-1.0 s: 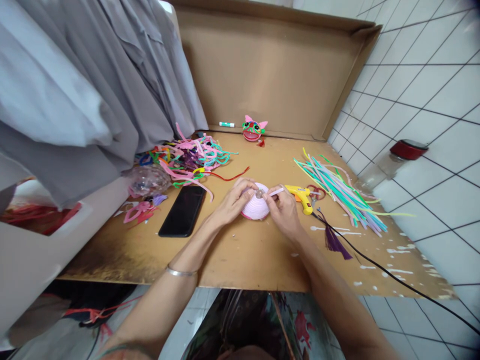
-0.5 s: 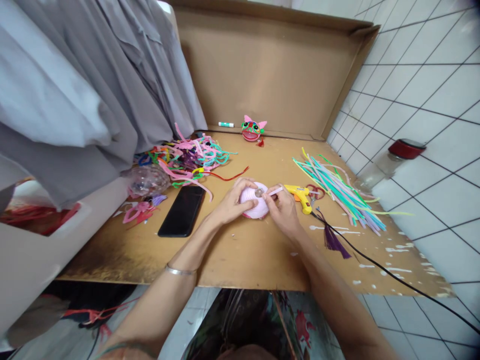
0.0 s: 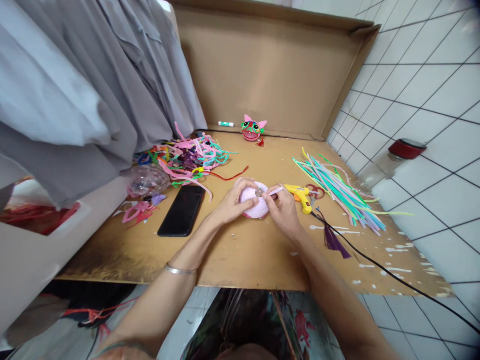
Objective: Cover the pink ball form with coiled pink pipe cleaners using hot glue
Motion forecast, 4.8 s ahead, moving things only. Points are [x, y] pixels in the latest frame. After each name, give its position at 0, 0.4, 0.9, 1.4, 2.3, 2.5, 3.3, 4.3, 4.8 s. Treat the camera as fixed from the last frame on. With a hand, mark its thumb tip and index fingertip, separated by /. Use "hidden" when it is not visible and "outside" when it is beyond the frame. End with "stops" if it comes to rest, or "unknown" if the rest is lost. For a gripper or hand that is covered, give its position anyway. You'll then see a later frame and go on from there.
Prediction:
left hand: [258, 202]/[258, 191] [254, 199]/[258, 191] [254, 196]/[258, 191] [253, 197]/[257, 191] [253, 198]/[258, 191] [254, 198]/[258, 192] [258, 204]/[259, 193] [252, 193]/[257, 192] [252, 193]/[256, 191]

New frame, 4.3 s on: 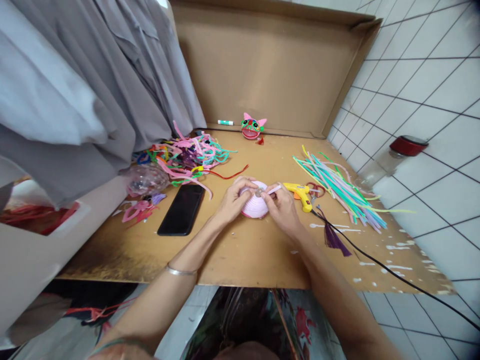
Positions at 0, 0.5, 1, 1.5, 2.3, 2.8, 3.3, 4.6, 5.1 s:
left hand: [252, 192]/[257, 191] [252, 191]/[256, 190] [251, 199]/[255, 190] [254, 201]/[256, 190] [252, 193]/[256, 191] [253, 195]/[256, 191] [256, 200]/[257, 190] stops

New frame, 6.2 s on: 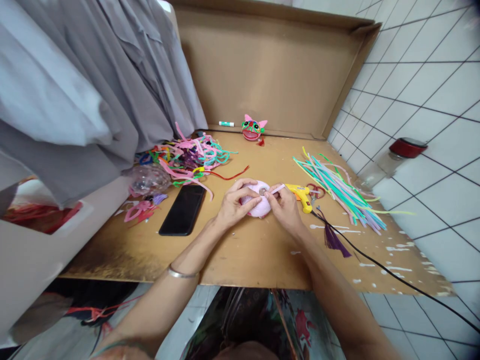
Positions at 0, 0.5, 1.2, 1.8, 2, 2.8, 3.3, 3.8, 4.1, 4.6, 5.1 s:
left hand: [262, 199]/[260, 200] [261, 200]/[257, 198] [261, 203]/[259, 188] [261, 202]/[254, 195] [261, 204]/[254, 192] [261, 200]/[256, 192] [256, 195]/[255, 192] [257, 196]/[255, 190] [255, 199]/[255, 190] [254, 198]/[255, 190] [253, 193]/[255, 190]

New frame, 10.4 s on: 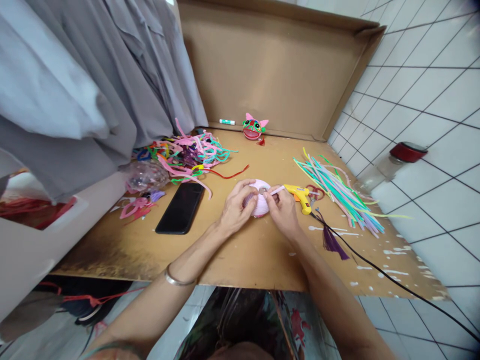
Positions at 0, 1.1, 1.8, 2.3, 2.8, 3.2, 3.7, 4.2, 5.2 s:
pink ball form wrapped in pipe cleaners: [258, 199] [259, 199] [257, 196] [256, 195] [251, 190] [252, 191] [254, 192] [252, 191] [257, 205]
pale pink pipe cleaner: [276, 190] [277, 189] [269, 195] [263, 191] [253, 182] [251, 182] [248, 180] [253, 178] [254, 186]
yellow hot glue gun: [301, 195] [301, 195] [301, 195] [301, 195] [293, 190] [295, 191] [304, 174] [294, 174] [289, 178]
left hand: [255, 197]/[259, 196] [269, 214]/[262, 194] [261, 211]/[257, 190] [259, 212]/[251, 188] [254, 203]/[244, 181] [254, 205]/[245, 183] [255, 208]/[249, 184] [255, 204]/[248, 181] [250, 216]/[253, 191]
right hand: [265, 193]/[267, 196] [267, 193]/[267, 196] [261, 200]/[265, 196] [273, 191]/[277, 187] [304, 184]/[308, 188] [291, 195]/[306, 194] [300, 182]/[309, 177] [293, 184]/[301, 176] [290, 188]/[295, 178]

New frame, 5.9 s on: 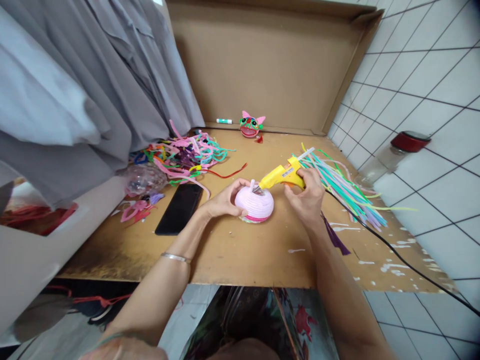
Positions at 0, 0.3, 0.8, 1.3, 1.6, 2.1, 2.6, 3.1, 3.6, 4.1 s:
pale pink pipe cleaner: [252, 185] [253, 185] [253, 186] [254, 186] [254, 186] [254, 186] [254, 185] [256, 186] [268, 188] [267, 186]
yellow hot glue gun: [284, 174] [285, 174] [286, 174] [286, 175] [286, 175] [287, 175] [297, 174] [288, 188] [300, 190] [300, 190]
right hand: [289, 185]/[291, 175] [290, 185]/[292, 175] [290, 185]/[292, 175] [292, 185]/[294, 176] [291, 185]/[293, 176] [292, 185]/[295, 176] [294, 183]/[301, 181] [287, 188]/[295, 183] [264, 194]/[261, 193] [269, 191]/[267, 193]

